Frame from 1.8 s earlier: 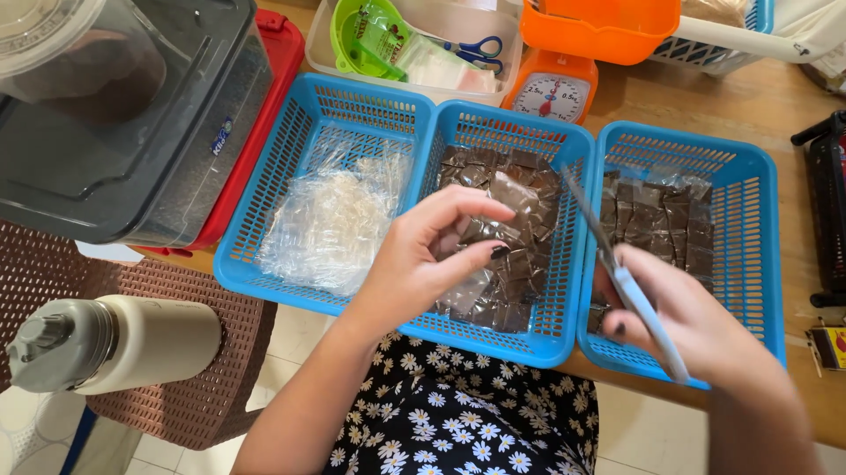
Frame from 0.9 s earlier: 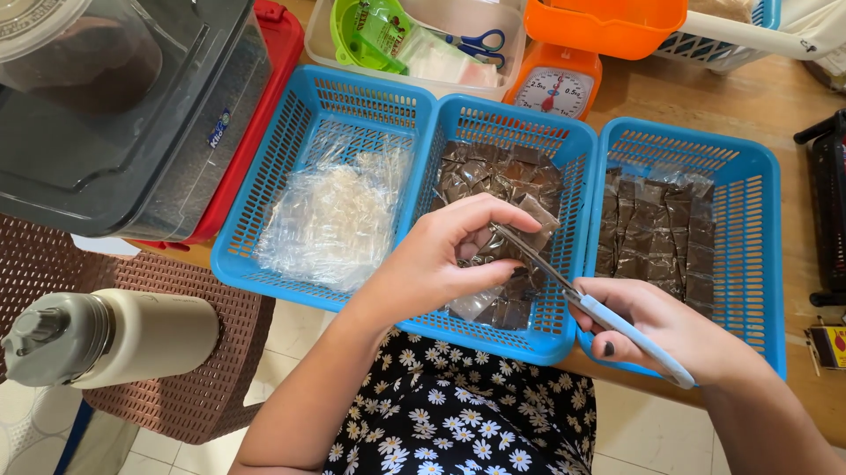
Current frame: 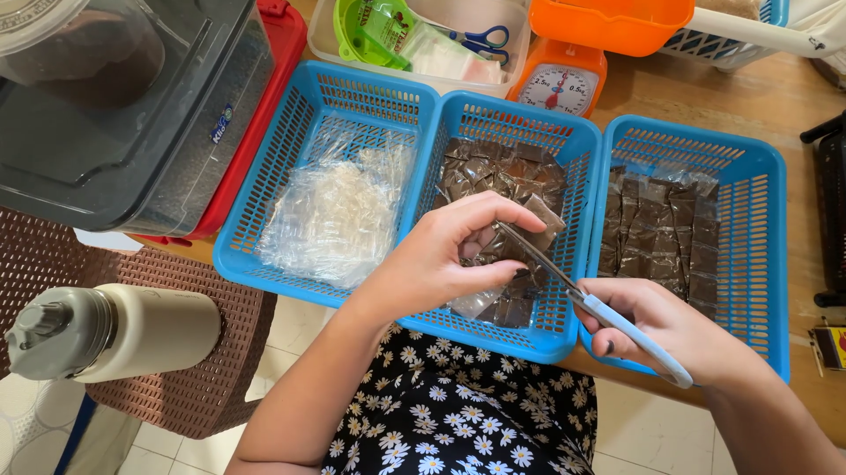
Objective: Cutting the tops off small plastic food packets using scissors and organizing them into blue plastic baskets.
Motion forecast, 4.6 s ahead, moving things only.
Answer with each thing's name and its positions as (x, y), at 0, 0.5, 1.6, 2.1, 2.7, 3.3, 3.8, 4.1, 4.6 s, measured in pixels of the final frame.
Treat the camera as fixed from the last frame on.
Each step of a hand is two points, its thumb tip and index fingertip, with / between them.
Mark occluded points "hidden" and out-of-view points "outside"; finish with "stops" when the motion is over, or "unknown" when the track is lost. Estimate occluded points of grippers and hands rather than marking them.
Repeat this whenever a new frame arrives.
large scissors with light blue handles: (588, 301) (587, 305) (580, 306) (572, 301) (591, 254) (600, 233) (600, 310) (590, 309) (589, 310)
short strip of brown food packets: (521, 237) (525, 243) (535, 254) (532, 262) (521, 251) (526, 263) (519, 224) (532, 238) (530, 238)
left hand: (517, 269)/(539, 234) (521, 278)/(540, 243) (528, 290)/(545, 240) (530, 296)/(549, 247) (527, 271)/(545, 200) (523, 287)/(540, 275) (508, 261)/(527, 232) (519, 272)/(543, 246) (516, 273)/(543, 246)
right hand: (597, 341)/(608, 335) (596, 348)/(604, 338) (604, 351)/(590, 338) (592, 344)/(576, 332) (566, 279)/(560, 279) (571, 253)/(566, 257) (618, 364)/(614, 344) (613, 362)/(609, 342) (602, 362)/(616, 344)

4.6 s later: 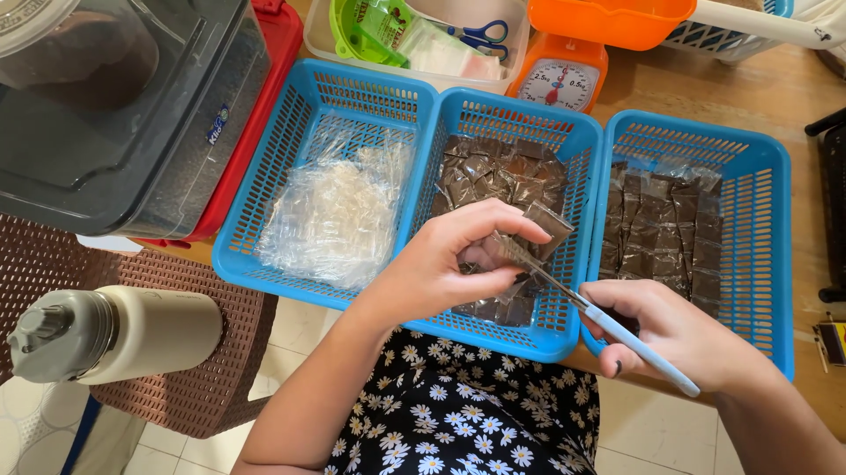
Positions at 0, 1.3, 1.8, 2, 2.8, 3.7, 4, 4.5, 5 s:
large scissors with light blue handles: (590, 309) (585, 314) (582, 314) (576, 307) (720, 265) (667, 249) (734, 241) (616, 246) (638, 241)
short strip of brown food packets: (529, 237) (545, 257) (553, 259) (550, 257) hidden hidden hidden hidden hidden
long strip of brown food packets: hidden hidden hidden hidden hidden (668, 259) (673, 252) (553, 293) (529, 266)
left hand: (516, 273)/(542, 246) (528, 297)/(553, 252) (535, 300)/(559, 250) (534, 299)/(560, 247) (480, 243)/(490, 226) (352, 212)/(353, 181) (376, 216)/(380, 182) (559, 307)/(569, 244) (504, 264)/(504, 253)
right hand: (603, 361)/(617, 343) (613, 375)/(607, 340) (611, 369)/(589, 338) (604, 360)/(590, 334) (722, 303)/(681, 291) (647, 283)/(676, 271) (694, 266)/(712, 254) (585, 291)/(590, 273) (575, 282)/(589, 263)

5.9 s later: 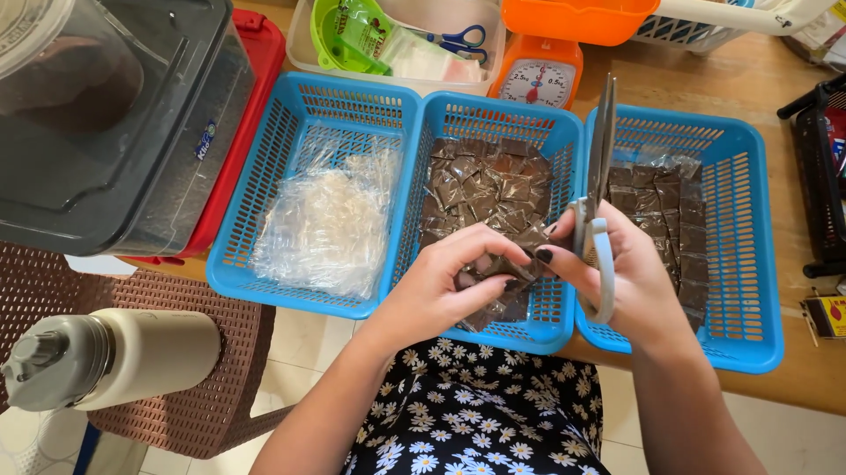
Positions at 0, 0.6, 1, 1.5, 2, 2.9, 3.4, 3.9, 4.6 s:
large scissors with light blue handles: (595, 211) (599, 325) (594, 314) (666, 218) (661, 220) (629, 212) (602, 284) (576, 289) (575, 288)
long strip of brown food packets: (509, 261) (496, 237) (506, 244) (520, 258) (524, 258) (524, 248) (496, 220) (500, 224) (503, 226)
left hand: (507, 277)/(525, 259) (494, 266)/(506, 229) (501, 277)/(517, 234) (508, 278)/(526, 247) (515, 277)/(535, 245) (518, 273)/(540, 238) (489, 248)/(503, 219) (500, 246)/(512, 212) (503, 253)/(518, 215)
right hand: (549, 252)/(560, 236) (614, 385)/(608, 355) (626, 363)/(602, 350) (580, 268)/(594, 261) (566, 264)/(594, 246) (566, 250)/(579, 228) (615, 344)/(601, 320) (595, 334)/(587, 327) (582, 329)/(590, 322)

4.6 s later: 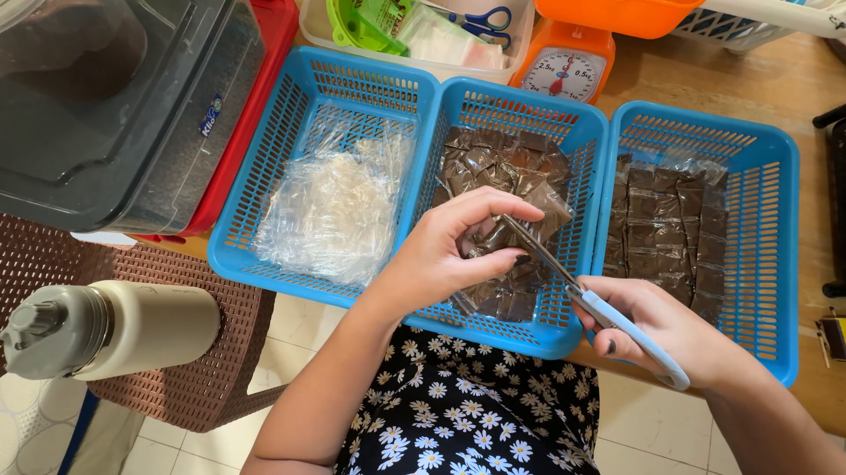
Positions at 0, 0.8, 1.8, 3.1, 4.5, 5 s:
large scissors with light blue handles: (588, 297) (586, 297) (588, 302) (582, 298) (600, 243) (618, 213)
long strip of brown food packets: (520, 228) (522, 231) (528, 236) (535, 245) (528, 254) (532, 245)
left hand: (517, 256)/(537, 218) (518, 259)/(538, 221) (526, 269)/(538, 224) (533, 276)/(550, 228) (540, 277)/(545, 184) (514, 272)/(537, 216)
right hand: (594, 342)/(600, 332) (603, 346)/(600, 334) (609, 355)/(600, 339) (601, 345)/(597, 335) (568, 274)/(562, 270) (579, 243)/(571, 241)

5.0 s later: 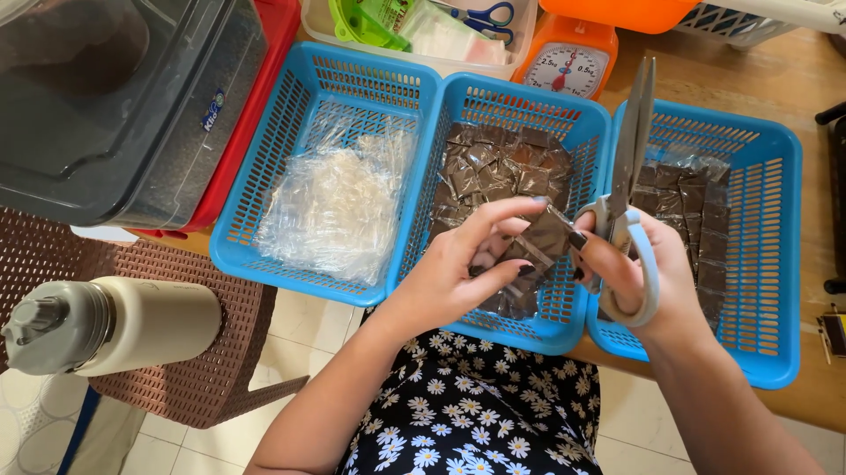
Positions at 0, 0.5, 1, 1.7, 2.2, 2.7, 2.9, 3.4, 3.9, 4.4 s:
large scissors with light blue handles: (621, 208) (618, 242) (594, 299) (592, 295) (590, 294) (591, 298) (591, 301) (591, 303) (589, 305) (584, 304)
long strip of brown food packets: (535, 241) (519, 223) (524, 219) (530, 229) (532, 230) (534, 233) (537, 237) (540, 242) (540, 245) (542, 250)
left hand: (517, 267)/(540, 211) (508, 253)/(530, 221) (516, 250)/(538, 215) (521, 262)/(545, 224) (523, 264)/(547, 227) (525, 267)/(548, 230) (529, 272)/(552, 235) (535, 276)/(556, 241) (530, 282)/(550, 235) (532, 286)/(553, 235)
right hand: (582, 239)/(574, 237) (616, 282)/(588, 273) (614, 342)/(591, 338) (615, 337)/(596, 332) (614, 337)/(594, 330) (609, 344)/(603, 336) (610, 347)/(597, 337) (608, 352)/(600, 339) (608, 358)/(607, 343) (610, 357)/(589, 338)

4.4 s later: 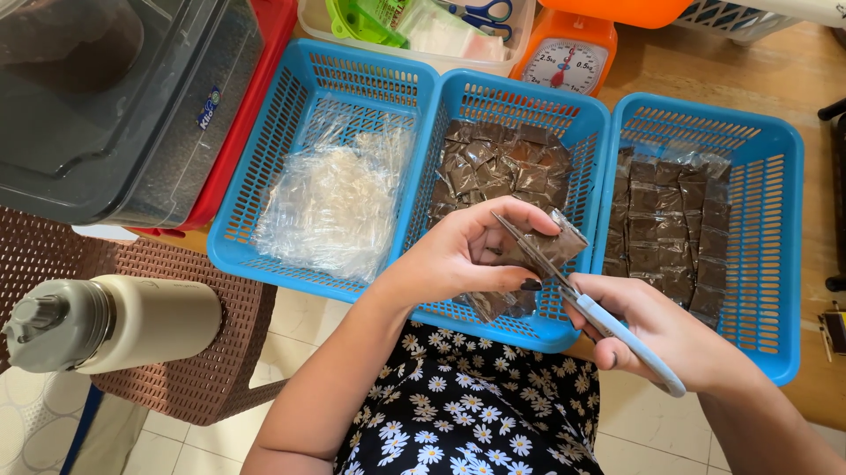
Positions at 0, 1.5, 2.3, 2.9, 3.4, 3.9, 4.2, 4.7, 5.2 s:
large scissors with light blue handles: (582, 301) (600, 226) (636, 221) (605, 305) (608, 303) (604, 310) stops
long strip of brown food packets: (539, 247) (530, 246) (532, 220) (536, 227) (542, 233) (547, 237) (542, 234) stops
left hand: (529, 283)/(551, 232) (538, 278)/(549, 206) (519, 251)/(541, 213) (525, 263)/(546, 217) (529, 269)/(549, 222) (530, 278)/(553, 228) (527, 274)/(550, 224) (524, 274)/(550, 226) (519, 273)/(548, 224)
right hand: (607, 355)/(587, 335) (562, 256)/(563, 255) (626, 259)/(600, 252) (634, 355)/(612, 341) (650, 351)/(602, 342) (634, 373)/(602, 339) (630, 368)/(606, 340) (628, 367)/(612, 340) (632, 366)/(615, 343)

